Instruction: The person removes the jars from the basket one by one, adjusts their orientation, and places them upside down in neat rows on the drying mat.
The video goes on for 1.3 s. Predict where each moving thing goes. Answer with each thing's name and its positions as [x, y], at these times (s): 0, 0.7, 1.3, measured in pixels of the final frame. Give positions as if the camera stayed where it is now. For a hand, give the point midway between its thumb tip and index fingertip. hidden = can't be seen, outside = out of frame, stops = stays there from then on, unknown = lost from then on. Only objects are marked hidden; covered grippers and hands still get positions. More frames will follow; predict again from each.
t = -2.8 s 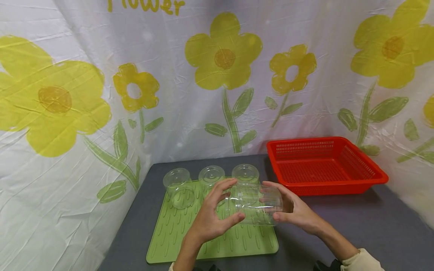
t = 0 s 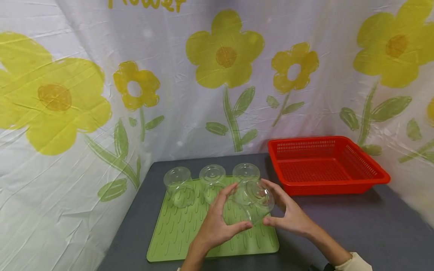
left hand: [241, 202] [240, 204] [212, 198]

